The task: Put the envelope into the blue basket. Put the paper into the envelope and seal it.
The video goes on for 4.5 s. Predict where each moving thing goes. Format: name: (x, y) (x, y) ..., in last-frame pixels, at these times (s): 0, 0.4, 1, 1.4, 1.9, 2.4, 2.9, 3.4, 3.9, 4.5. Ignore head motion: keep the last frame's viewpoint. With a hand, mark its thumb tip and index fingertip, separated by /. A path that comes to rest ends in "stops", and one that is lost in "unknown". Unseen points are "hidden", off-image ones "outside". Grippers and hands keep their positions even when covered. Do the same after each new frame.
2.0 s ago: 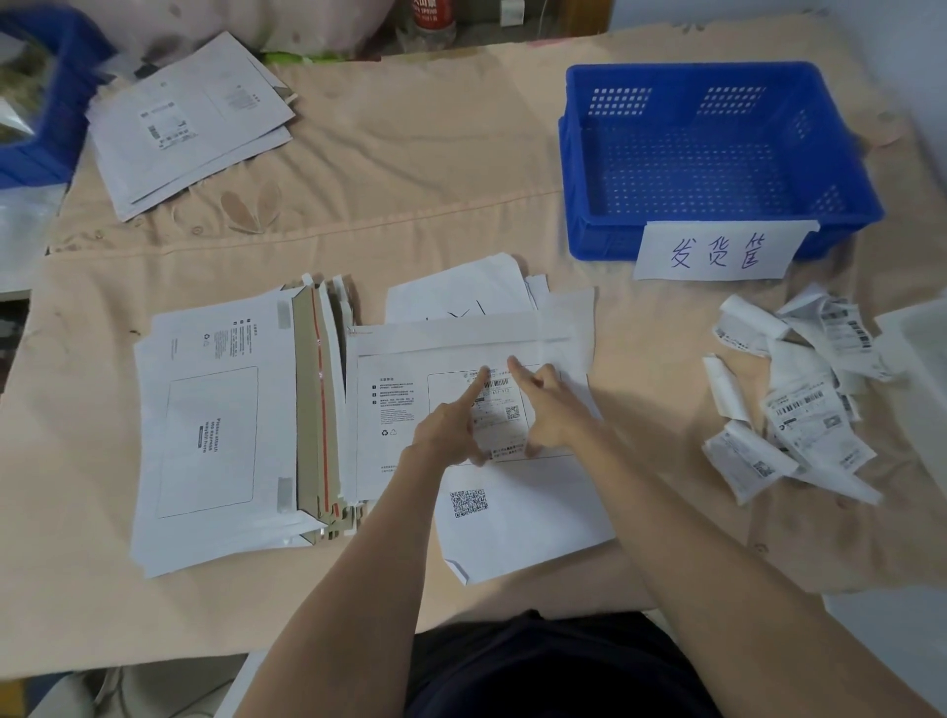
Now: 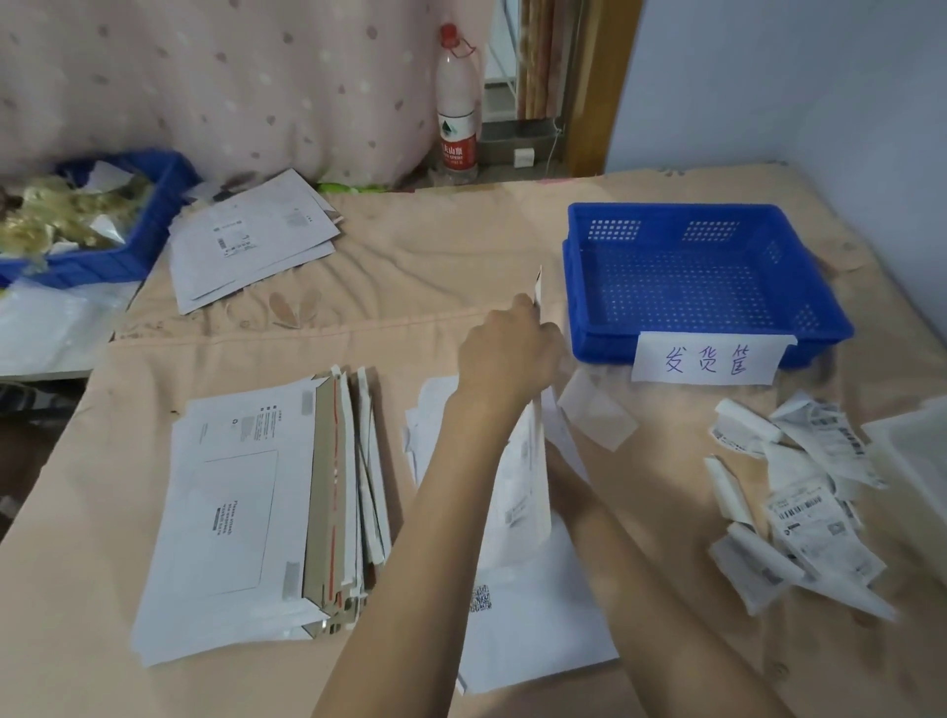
white and orange courier envelope: (530, 437) (517, 376) (521, 439) (538, 436) (641, 371) (702, 267) (672, 289) (673, 297) (680, 289) (680, 289)
left hand: (536, 321)/(528, 328) (496, 273)/(513, 262) (424, 414)/(417, 405) (444, 403)/(429, 394) (560, 326)/(513, 298) (650, 242)/(611, 198) (624, 268)/(596, 234) (639, 260)/(618, 251) (544, 307)/(546, 303) (328, 438)/(323, 426)

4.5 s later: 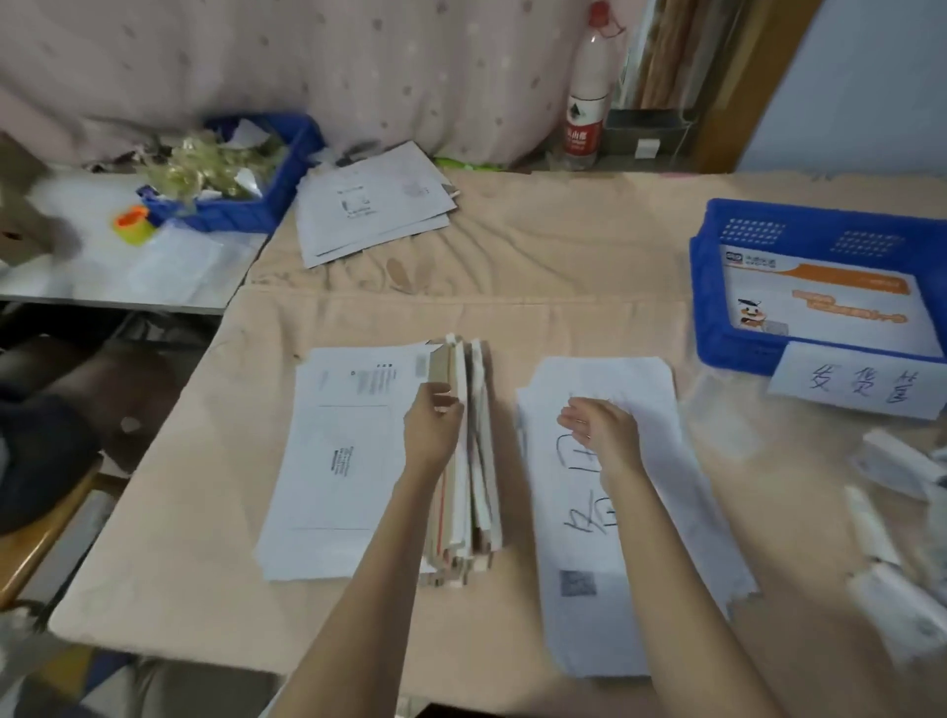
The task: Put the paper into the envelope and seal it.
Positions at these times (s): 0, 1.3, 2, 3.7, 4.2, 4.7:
white courier envelope with brown flap: (361, 456) (394, 440) (410, 440) (443, 437) stops
left hand: (454, 403)/(449, 390) (434, 445)/(392, 390) (446, 433)/(453, 389) (463, 399)/(474, 347) (440, 387)/(461, 347) (419, 375)/(448, 347)
right hand: (574, 405)/(569, 407) (448, 446)/(456, 433) (462, 434)/(459, 428) (439, 375)/(441, 369) (426, 357)/(409, 360) (448, 385)/(448, 377)

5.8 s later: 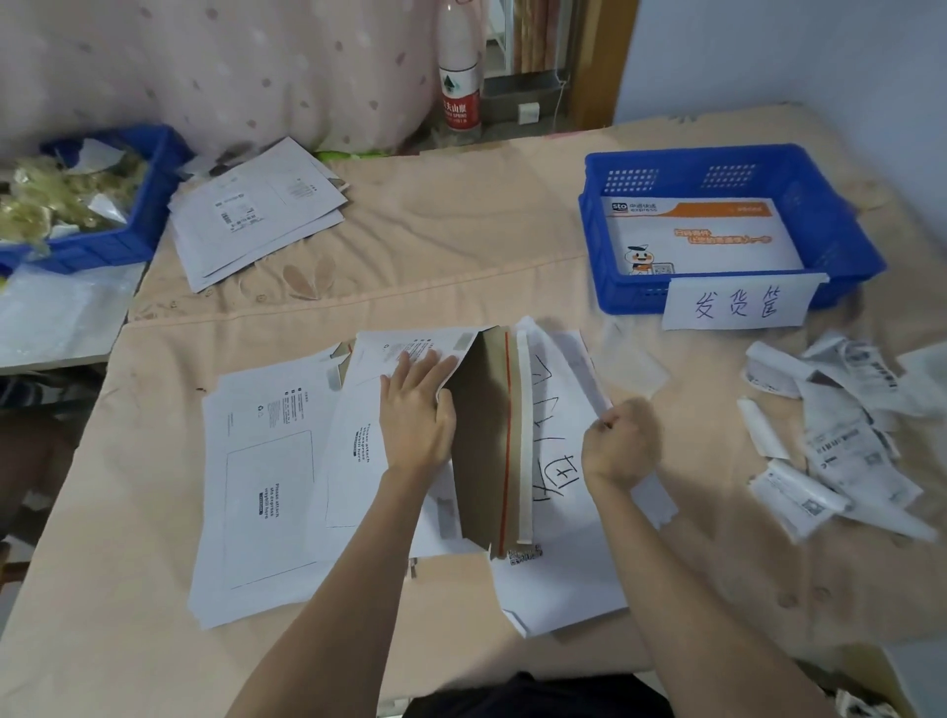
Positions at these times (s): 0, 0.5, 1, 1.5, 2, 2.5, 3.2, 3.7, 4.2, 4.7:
white courier envelope with brown flap: (425, 444) (427, 427) (426, 426) (421, 421) (420, 424) (427, 420) (444, 414) (450, 416) (457, 417) (452, 404)
paper sheet with handwritten characters: (559, 422) (575, 354) (548, 396) (520, 373) (500, 387) (490, 388) (481, 367) (486, 374) hidden hidden
left hand: (435, 391)/(453, 359) (431, 372)/(442, 345) (430, 369)/(437, 342) (430, 370)/(432, 334) (431, 364)/(433, 327) (440, 365)/(437, 328) (448, 357)/(447, 320) (458, 357)/(456, 323) (462, 359)/(464, 356) (459, 317)/(410, 269)
right hand: (612, 429)/(613, 418) (635, 344)/(630, 352) (606, 355)/(616, 365) (561, 346)/(564, 353) (530, 396)/(533, 358) (506, 409)/(510, 386) (489, 411)/(478, 410) (488, 404)/(498, 408) (543, 385)/(527, 380) (529, 341)/(518, 341)

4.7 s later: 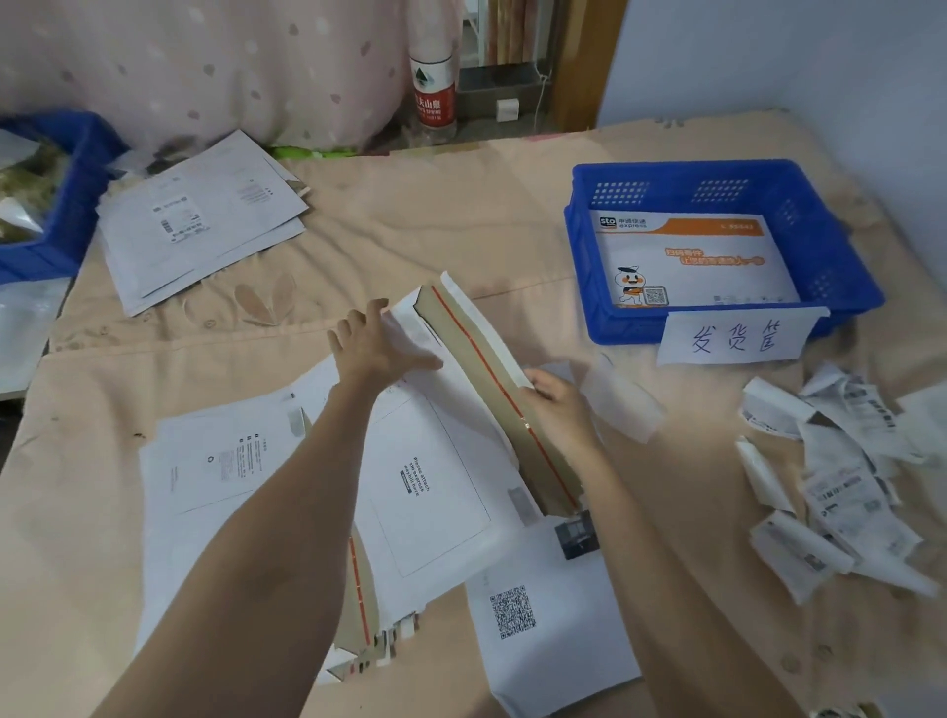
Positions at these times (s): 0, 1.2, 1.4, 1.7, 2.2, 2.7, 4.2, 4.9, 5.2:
white courier envelope with brown flap: (432, 459) (462, 465) (464, 465) (467, 470) (472, 476) (475, 479) (482, 482) (483, 499) (485, 497)
left hand: (439, 356)/(381, 300) (418, 427)/(392, 389) (423, 429)/(391, 400) (419, 422)/(398, 396) (436, 425)/(411, 406) (437, 422)/(429, 399) (436, 435)/(391, 410) (448, 503)/(398, 457) (427, 491)/(389, 454)
right hand: (518, 388)/(506, 388) (514, 395)/(503, 371) (509, 407)/(496, 384) (514, 406)/(503, 397) (497, 418)/(501, 405) (497, 418)/(511, 416) (501, 403)/(502, 371) (455, 464)/(426, 435) (420, 485)/(399, 448)

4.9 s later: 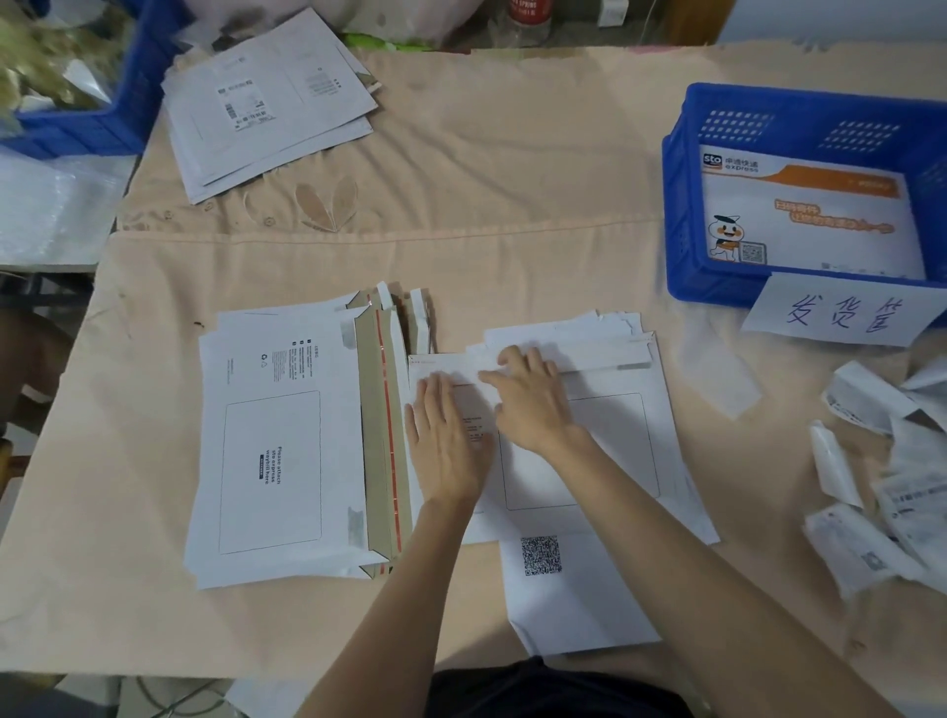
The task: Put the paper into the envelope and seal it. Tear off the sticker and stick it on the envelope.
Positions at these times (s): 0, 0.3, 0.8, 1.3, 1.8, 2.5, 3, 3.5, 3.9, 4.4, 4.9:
white courier envelope with brown flap: (536, 438) (536, 437) (540, 443) (557, 452) (566, 448) (580, 483) stops
curled shipping label sticker: (834, 463) (834, 463) (834, 463) (834, 463) (834, 463) (846, 426) (731, 414) (703, 404) (674, 374) (678, 368) (696, 384)
left hand: (490, 437)/(446, 384) (470, 422)/(437, 380) (464, 433)/(441, 375) (593, 402)/(602, 352) (611, 401)/(603, 372) (776, 440)/(767, 420) (718, 407)/(714, 390) (673, 416)/(696, 387) (647, 408)/(665, 367) (643, 405)/(669, 356) (686, 403)/(674, 389)
right hand: (504, 400)/(478, 366) (466, 415)/(449, 375) (467, 429)/(451, 374) (619, 400)/(617, 371) (629, 396)/(616, 371) (827, 466)/(835, 442) (759, 419)/(742, 415) (757, 384)/(759, 411) (664, 413)/(669, 410) (655, 407)/(660, 403) (688, 399)/(684, 391)

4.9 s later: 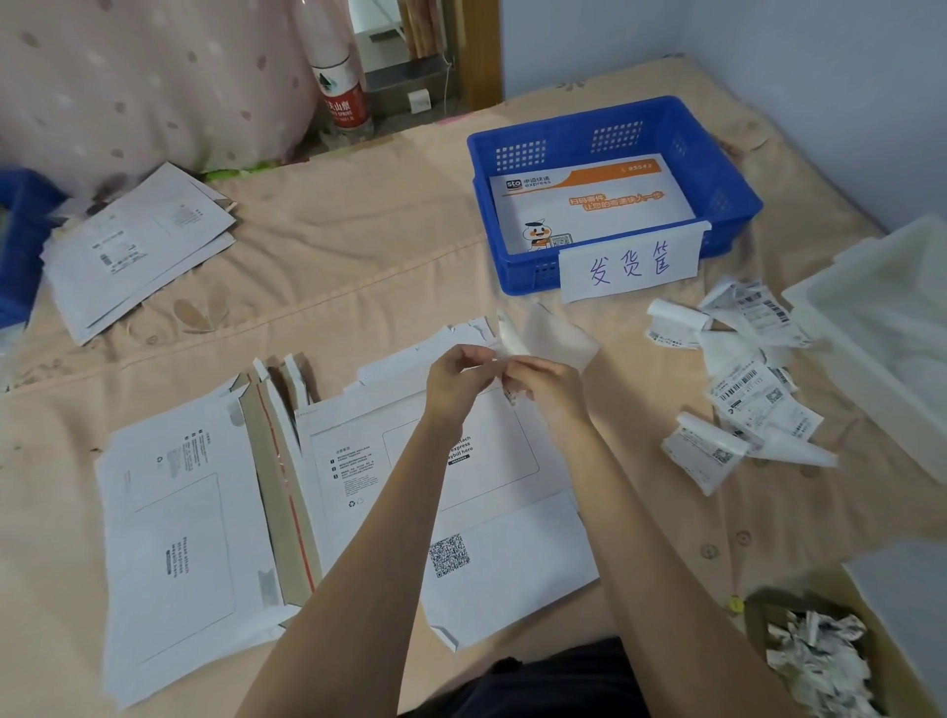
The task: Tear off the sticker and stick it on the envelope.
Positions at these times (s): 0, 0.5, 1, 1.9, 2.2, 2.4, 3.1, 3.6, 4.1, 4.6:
curled shipping label sticker: (512, 352) (512, 353) (514, 354) (510, 345) (506, 355) (503, 356) (492, 358) (497, 363) (497, 371) (505, 374)
left hand: (505, 369)/(491, 361) (504, 365)/(496, 364) (491, 362)/(496, 362) (447, 356)/(450, 359) (490, 372)/(485, 382) (472, 372)/(472, 378) (463, 376)/(462, 384) (473, 366)/(464, 382) (466, 382)/(450, 388) (480, 389)/(467, 384)
right hand: (507, 366)/(502, 361) (514, 370)/(498, 353) (507, 361)/(504, 356) (495, 379)/(512, 367) (506, 374)/(523, 361) (511, 377)/(522, 362) (492, 369)/(508, 371) (491, 375)/(510, 368) (502, 384)/(524, 364) (533, 379)/(534, 372)

